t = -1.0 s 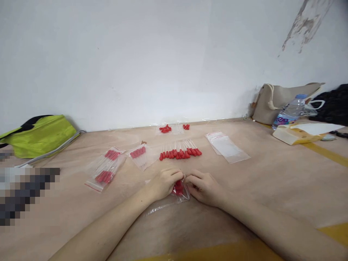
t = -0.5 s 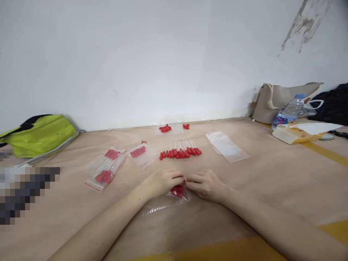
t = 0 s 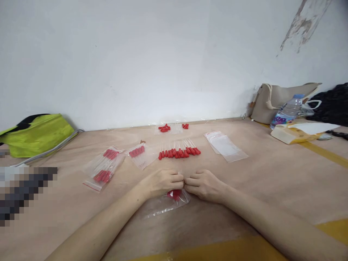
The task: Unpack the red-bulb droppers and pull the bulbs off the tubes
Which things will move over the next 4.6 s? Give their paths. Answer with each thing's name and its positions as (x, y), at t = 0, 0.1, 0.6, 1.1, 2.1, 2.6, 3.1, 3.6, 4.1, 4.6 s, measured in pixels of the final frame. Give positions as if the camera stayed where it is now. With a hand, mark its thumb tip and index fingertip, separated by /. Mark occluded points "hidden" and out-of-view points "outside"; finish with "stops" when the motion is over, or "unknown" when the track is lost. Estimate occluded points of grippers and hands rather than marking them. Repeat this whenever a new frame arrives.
clear zip bag: (166, 202) (165, 200) (170, 197) (172, 188) (174, 186) stops
small bunch of red-bulb droppers: hidden hidden hidden hidden (202, 165) (188, 142) (184, 148) hidden hidden hidden
bunch of red-bulb droppers: hidden hidden hidden hidden (175, 187) (174, 187) (174, 187) (175, 185) (179, 184) (186, 174)
left hand: (181, 182)/(175, 185) (178, 183)/(175, 186) (170, 197)/(177, 177) (169, 191)/(173, 176) (170, 190)/(173, 178) (170, 191)/(174, 180) (170, 191)/(173, 179) (169, 188)/(172, 176) stops
right hand: (187, 188)/(189, 190) (188, 188)/(187, 190) (190, 184)/(182, 185) (184, 195)/(176, 176) (211, 165)/(210, 160) (188, 146)/(188, 143) (185, 150)/(181, 148) (185, 183)/(182, 179) (183, 192)/(184, 188) (188, 175)/(187, 170)

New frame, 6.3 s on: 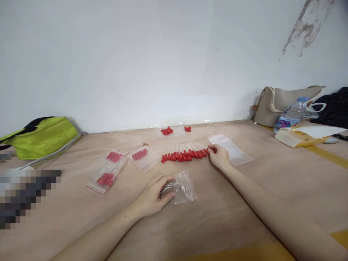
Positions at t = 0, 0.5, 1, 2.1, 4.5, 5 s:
clear zip bag: (178, 188) (179, 188) (179, 188) (175, 193) (242, 160) (242, 160)
clear zip bag: (144, 159) (144, 159) (144, 159) (144, 159) (134, 161) (177, 212)
left hand: (173, 193)/(177, 180) (173, 193)/(177, 182) (172, 194)/(178, 183) (165, 176)/(165, 181) (132, 147)/(132, 144) (181, 188)/(179, 175)
right hand: (209, 150)/(207, 147) (208, 148)/(208, 149) (203, 151)/(202, 151) (186, 177)/(191, 180) (190, 185)/(186, 185) (186, 179)/(184, 181)

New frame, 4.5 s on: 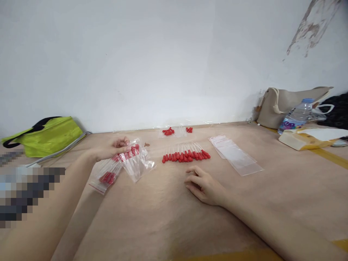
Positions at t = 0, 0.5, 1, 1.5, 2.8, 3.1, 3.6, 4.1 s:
clear zip bag: (135, 160) (176, 212) (177, 209) (177, 213) (177, 213) (175, 212) (176, 209) (174, 204)
left hand: (134, 147)/(134, 144) (180, 188)/(179, 176) (178, 177)/(176, 173) (178, 179)/(182, 176) (180, 182)/(181, 185) (178, 180)/(179, 187) (178, 180)/(181, 186) (175, 176)/(176, 179)
right hand: (191, 186)/(186, 185) (186, 179)/(184, 182) (183, 177)/(182, 178) (186, 185)/(180, 177) (183, 184)/(186, 184) (182, 182)/(188, 184) (182, 180)/(188, 182) (185, 179)/(184, 176)

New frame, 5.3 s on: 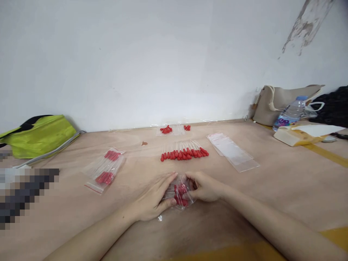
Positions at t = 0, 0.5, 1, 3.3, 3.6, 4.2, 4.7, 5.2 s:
clear zip bag: (174, 196) (175, 192) (174, 198) (173, 198) (176, 193) (176, 188) (177, 189) (181, 190)
bunch of red-bulb droppers: (181, 189) (190, 179) (204, 151) (164, 151) (165, 152) hidden hidden hidden
bunch of red-bulb droppers: hidden (177, 195) (176, 195) (176, 195) (177, 196) (179, 189) (184, 187) (191, 181)
left hand: (174, 200)/(177, 174) (174, 199)/(177, 175) (170, 177)/(174, 174) (165, 149)/(160, 150) (179, 201)/(183, 192) (178, 195)/(175, 192) (180, 199)/(176, 192) (181, 200)/(181, 183)
right hand: (185, 199)/(184, 189) (196, 179)/(192, 173) (211, 156)/(208, 150) (196, 180)/(194, 181) (193, 189)/(188, 189) (189, 195)/(183, 193) (192, 191)/(187, 186) (197, 187)/(192, 182)

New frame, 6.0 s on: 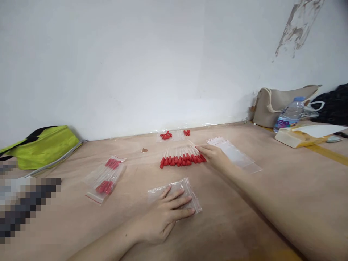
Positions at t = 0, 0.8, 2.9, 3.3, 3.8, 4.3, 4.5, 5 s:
clear zip bag: (174, 197) (177, 202) (245, 164) stops
clear zip bag: (105, 183) (105, 183) hidden (191, 214) (191, 217) (171, 207) (172, 201) (172, 200)
left hand: (173, 221)/(196, 211) (176, 223)/(198, 220) unknown
right hand: (203, 152)/(196, 148) (188, 185)/(193, 186) (202, 183)/(197, 183) (200, 183)/(198, 183) (194, 218)/(187, 181) (182, 179)/(185, 184) (184, 176)/(186, 180) (182, 180)/(186, 182)

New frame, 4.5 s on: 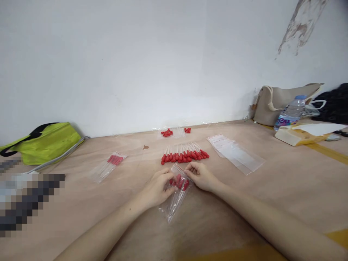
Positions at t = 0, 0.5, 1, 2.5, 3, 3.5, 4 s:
clear zip bag: (174, 194) (174, 194) (172, 195) (167, 196) (167, 192) (174, 188) (174, 187)
left hand: (178, 188)/(178, 184) (178, 174)/(181, 174) (176, 176)/(179, 179) (176, 180)/(179, 183) (172, 177)/(177, 180) (176, 194)/(179, 175) (177, 196)/(179, 173)
right hand: (185, 171)/(187, 176) (183, 176)/(187, 178) (189, 178)/(183, 180) (187, 185)/(183, 185) (187, 183)/(188, 185) (186, 182)/(181, 183) (187, 196)/(183, 184)

